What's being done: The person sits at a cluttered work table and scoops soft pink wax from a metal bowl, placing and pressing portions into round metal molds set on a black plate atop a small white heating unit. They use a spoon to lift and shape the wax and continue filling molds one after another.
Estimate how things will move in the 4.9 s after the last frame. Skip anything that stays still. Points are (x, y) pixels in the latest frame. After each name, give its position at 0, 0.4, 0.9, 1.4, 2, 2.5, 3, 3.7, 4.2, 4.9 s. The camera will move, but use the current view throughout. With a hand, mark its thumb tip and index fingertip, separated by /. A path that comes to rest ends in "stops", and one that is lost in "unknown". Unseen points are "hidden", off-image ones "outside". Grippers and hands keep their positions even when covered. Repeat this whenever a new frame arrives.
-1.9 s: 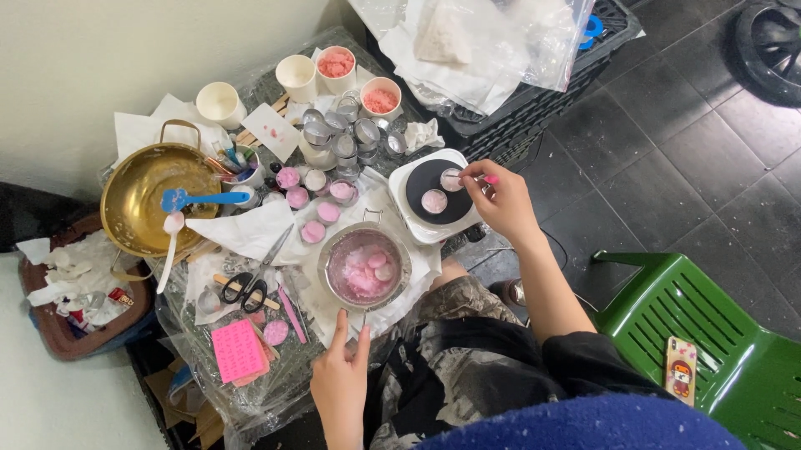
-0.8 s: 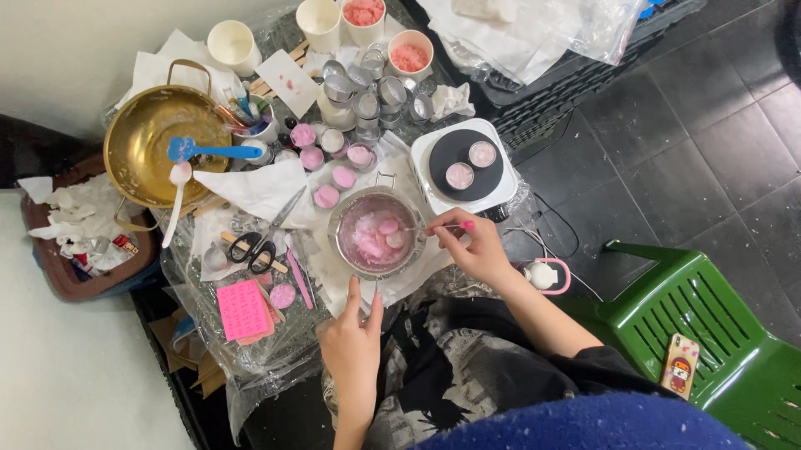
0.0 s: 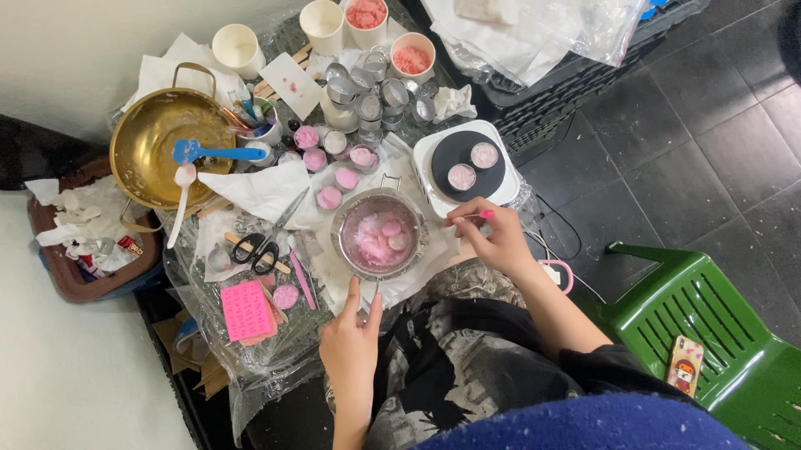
small metal spoon tool with pink handle: (468, 216) (535, 157) (505, 162) (513, 173) (519, 166) (520, 167) (493, 181) (492, 178) (489, 176) (495, 181)
right hand: (457, 220)/(453, 216) (523, 153)/(524, 151) (498, 159)/(496, 154) (501, 171)/(498, 166) (512, 164)/(509, 159) (512, 163)/(510, 160) (489, 177)/(486, 178) (489, 176)/(485, 175) (483, 176)/(479, 172) (493, 182)/(490, 179)

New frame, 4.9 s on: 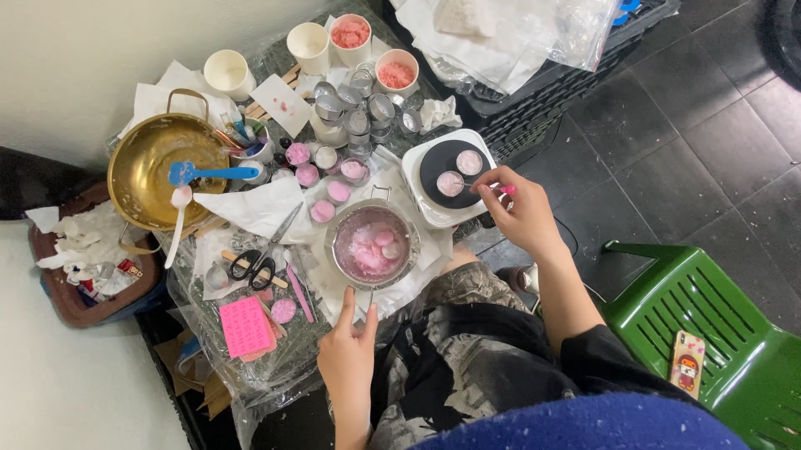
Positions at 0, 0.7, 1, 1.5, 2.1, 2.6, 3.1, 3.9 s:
small metal spoon tool with pink handle: (483, 188) (499, 172) (503, 177) (506, 181) (471, 193) (479, 194) (483, 192) (492, 189)
right hand: (481, 188)/(477, 186) (496, 172)/(491, 167) (494, 173)/(489, 168) (496, 176)/(492, 170) (467, 196)/(466, 191) (476, 195)/(478, 194) (482, 194)/(479, 190) (489, 189)/(487, 187)

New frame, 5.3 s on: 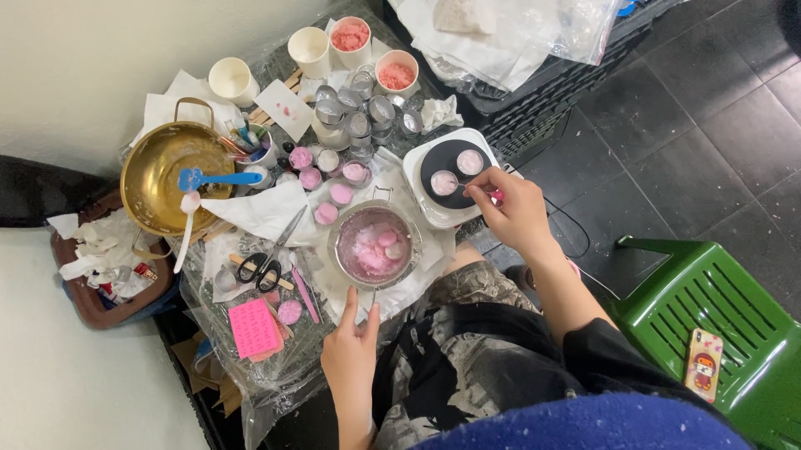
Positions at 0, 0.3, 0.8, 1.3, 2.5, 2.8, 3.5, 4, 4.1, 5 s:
small metal spoon tool with pink handle: (477, 189) (491, 180) (495, 175) (501, 178) (494, 195) (485, 198) (424, 221) (504, 177) (503, 175) (474, 181)
left hand: (377, 308)/(352, 288) (377, 309)/(352, 288) (376, 309)/(352, 288) (376, 310)/(352, 290) (380, 308)/(345, 275) (378, 306)/(357, 273) (377, 299)/(346, 273) (362, 298)/(341, 279) (368, 303)/(344, 282) (373, 309)/(349, 285)
right hand: (472, 188)/(472, 188) (485, 180)/(485, 178) (491, 175)/(490, 174) (496, 175)/(496, 174) (488, 191)/(483, 183) (471, 195)/(464, 186) (420, 223)/(412, 216) (500, 173)/(491, 171) (505, 168)/(491, 171) (475, 177)/(474, 178)

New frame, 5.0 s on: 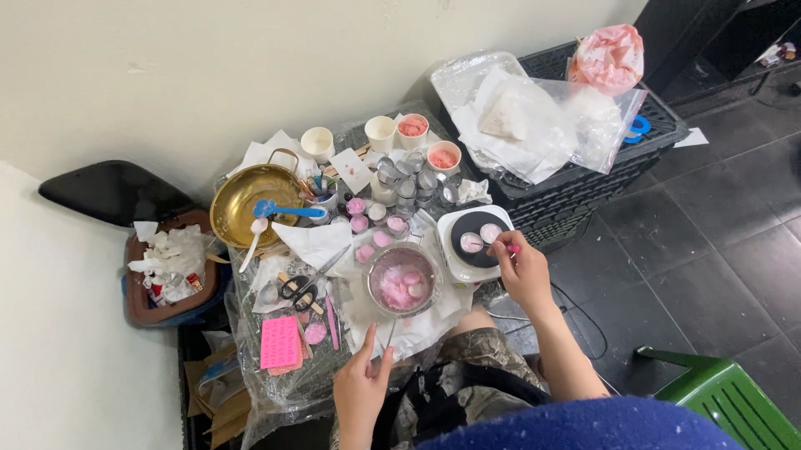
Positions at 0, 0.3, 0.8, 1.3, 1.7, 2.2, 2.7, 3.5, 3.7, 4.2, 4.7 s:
small metal spoon tool with pink handle: (496, 246) (494, 242) (495, 243) (500, 243) (485, 235) (477, 241) (485, 234) (474, 242) (477, 243) (483, 240) (504, 239)
right hand: (497, 243)/(496, 244) (493, 238)/(494, 240) (497, 239)/(496, 240) (499, 237)/(498, 238) (484, 231)/(485, 230) (476, 240)/(476, 238) (486, 231)/(486, 230) (474, 240)/(474, 242) (477, 240)/(477, 243) (483, 237)/(482, 236) (504, 233)/(502, 237)

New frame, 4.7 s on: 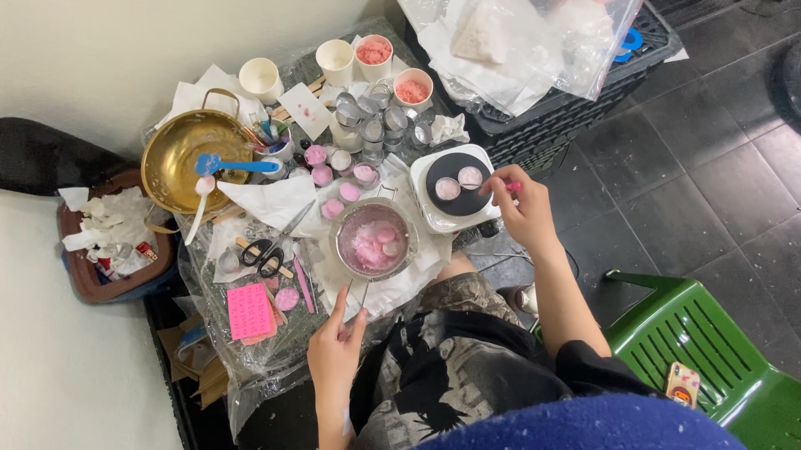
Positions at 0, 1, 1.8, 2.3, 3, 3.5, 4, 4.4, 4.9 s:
small metal spoon tool with pink handle: (492, 186) (504, 182) (497, 186) (496, 183) (496, 181) (496, 177) (427, 241) (432, 239) (445, 234)
right hand: (492, 180)/(490, 184) (505, 177)/(505, 180) (496, 178)/(495, 184) (497, 173)/(492, 178) (499, 171)/(492, 175) (505, 168)/(496, 174) (432, 236)/(429, 232) (434, 242)/(434, 236) (447, 238)/(446, 236)

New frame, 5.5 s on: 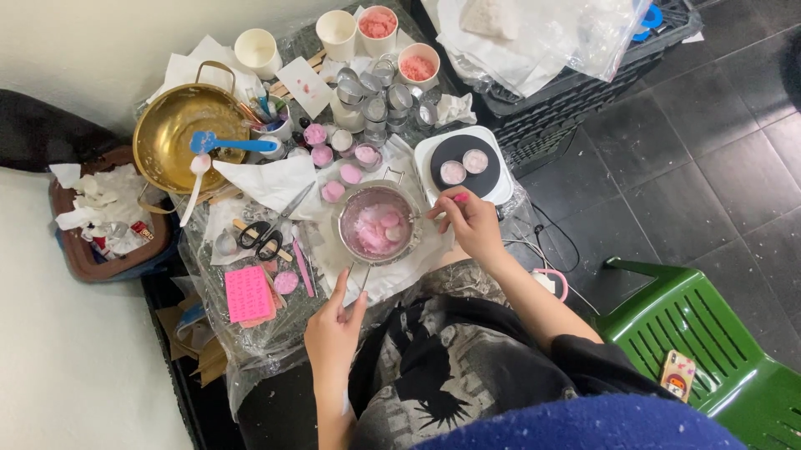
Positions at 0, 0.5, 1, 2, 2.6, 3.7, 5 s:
small metal spoon tool with pink handle: (441, 207) (446, 213) (439, 216) (524, 168) (515, 168) (501, 155) (504, 161)
right hand: (444, 199)/(438, 203) (449, 210)/(442, 210) (443, 213)/(437, 212) (532, 164)/(527, 165) (525, 162)/(519, 163) (506, 147)/(506, 147) (511, 153)/(507, 157)

